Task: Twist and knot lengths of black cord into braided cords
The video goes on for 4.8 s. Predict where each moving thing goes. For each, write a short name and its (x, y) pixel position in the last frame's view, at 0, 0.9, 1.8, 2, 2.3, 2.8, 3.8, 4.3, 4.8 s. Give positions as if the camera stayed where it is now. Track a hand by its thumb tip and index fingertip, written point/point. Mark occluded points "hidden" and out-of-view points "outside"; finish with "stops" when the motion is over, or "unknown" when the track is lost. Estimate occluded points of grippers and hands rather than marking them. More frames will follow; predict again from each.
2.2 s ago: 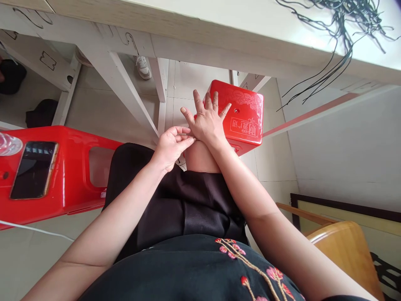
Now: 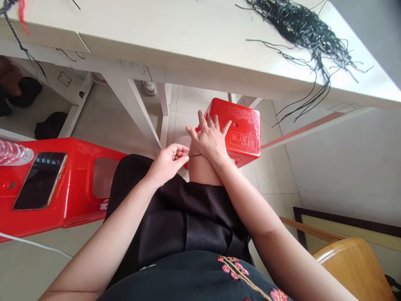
thin black cord: (194, 156) (196, 159) (181, 162) (180, 161) (180, 163) (202, 158) (214, 144) (217, 158) (220, 164)
left hand: (189, 157)/(189, 151) (187, 164)/(187, 157) (156, 171)/(155, 166) (154, 166)/(152, 162) (155, 166)/(153, 163) (204, 164)/(202, 153) (214, 143)/(211, 147) (218, 161)/(216, 161) (220, 164)/(214, 165)
right hand: (187, 127)/(200, 111) (193, 127)/(207, 113) (198, 127)/(210, 115) (197, 127)/(210, 115) (198, 127)/(210, 115) (198, 125)/(209, 112) (217, 146)/(213, 144) (219, 158)/(220, 166) (224, 170)/(222, 167)

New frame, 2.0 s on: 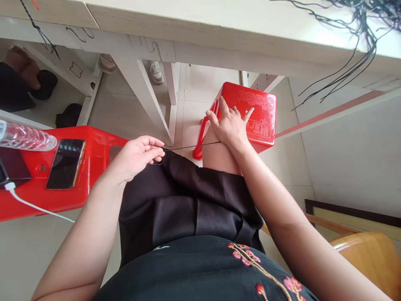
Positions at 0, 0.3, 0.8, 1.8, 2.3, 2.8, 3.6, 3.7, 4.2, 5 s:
thin black cord: (190, 146) (190, 148) (212, 143) (227, 126) (231, 138) (235, 144) (235, 142) (239, 141) (232, 144) (218, 152)
left hand: (165, 151)/(163, 147) (166, 150)/(164, 147) (215, 149)/(213, 138) (227, 125)/(223, 129) (233, 141)/(230, 142) (235, 144)/(228, 146) (234, 145)/(227, 147) (233, 142)/(226, 145) (230, 144)/(218, 154) (231, 158)/(227, 159)
right hand: (208, 111)/(221, 98) (208, 110)/(221, 98) (209, 109)/(220, 94) (231, 127)/(225, 126) (233, 138)/(234, 147) (239, 150)/(237, 146) (245, 141)/(245, 138) (239, 150)/(242, 140) (236, 155)/(231, 159) (222, 149)/(220, 155)

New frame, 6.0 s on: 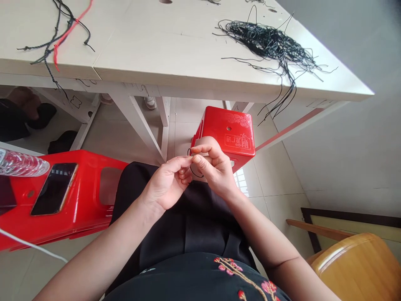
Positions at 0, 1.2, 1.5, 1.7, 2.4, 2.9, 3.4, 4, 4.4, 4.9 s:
thin black cord: (192, 164) (195, 156) (191, 155) (201, 161) (214, 165) (205, 165) stops
left hand: (193, 159)/(188, 165) (200, 161)/(196, 168) (197, 160)/(193, 167) (202, 164)/(198, 168) (206, 165)/(200, 169) (202, 160)/(197, 165) (207, 162)/(203, 167) (206, 167)/(203, 171) (206, 167)/(203, 172) (209, 165)/(205, 170)
right hand: (195, 157)/(195, 154) (199, 154)/(194, 157) (197, 153)/(194, 157) (207, 154)/(206, 161) (211, 181)/(205, 173) (212, 171)/(207, 167) (206, 178)/(201, 179) (205, 166)/(206, 168) (207, 169)/(207, 170) (208, 170)/(209, 172)

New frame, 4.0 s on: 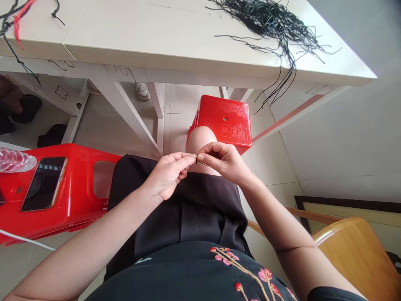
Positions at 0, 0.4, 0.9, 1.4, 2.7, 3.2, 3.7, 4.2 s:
thin black cord: (198, 161) (199, 161) (199, 158) (198, 159) (195, 160) (192, 151) (187, 144) (191, 139)
left hand: (198, 158)/(196, 162) (198, 158)/(195, 163) (201, 155)/(197, 161) (204, 164)/(200, 166) (197, 164)/(192, 167) (190, 147)/(189, 152) (182, 136)/(180, 142) (190, 141)/(189, 146)
right hand: (197, 157)/(198, 159) (198, 159)/(200, 160) (200, 161)/(201, 163) (198, 161)/(204, 165) (190, 150)/(190, 153) (191, 149)/(190, 155) (201, 141)/(200, 136) (189, 148)/(189, 152)

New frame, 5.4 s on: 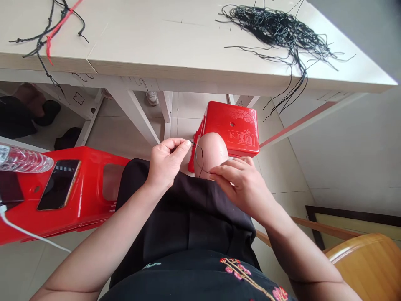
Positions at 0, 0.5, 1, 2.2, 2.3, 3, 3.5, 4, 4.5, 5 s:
thin black cord: (201, 157) (204, 157) (208, 161) (199, 160) (198, 163) (198, 165) (196, 156) (196, 158) (186, 157) (183, 138)
left hand: (190, 142)/(191, 145) (204, 150)/(202, 153) (207, 153)/(204, 157) (202, 166)/(197, 171) (202, 169)/(198, 172) (198, 168)/(197, 172) (201, 168)/(198, 171) (201, 163)/(198, 167) (198, 167)/(193, 172) (201, 166)/(198, 169)
right hand: (213, 173)/(209, 175) (206, 149)/(207, 153) (204, 152)/(204, 154) (206, 158)/(208, 163) (209, 154)/(211, 161) (202, 158)/(202, 160) (194, 157)/(201, 167) (196, 149)/(192, 152) (188, 156)/(195, 164) (187, 144)/(188, 152)

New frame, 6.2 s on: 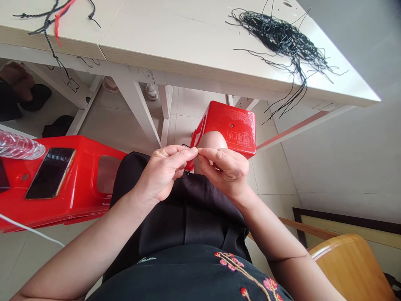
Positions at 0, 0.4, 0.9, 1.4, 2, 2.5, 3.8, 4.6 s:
thin black cord: (193, 150) (195, 151) (195, 156) (208, 148) (205, 154) (203, 158) stops
left hand: (200, 151)/(191, 161) (203, 153)/(199, 157) (202, 162)/(200, 163) (211, 159)/(209, 164) (216, 161)/(212, 162) (204, 153)/(202, 160) (199, 165)/(203, 169) (201, 162)/(206, 153)
right hand: (202, 156)/(194, 155) (202, 157)/(199, 155) (199, 154)/(202, 160) (213, 141)/(211, 153) (206, 143)/(204, 153) unknown

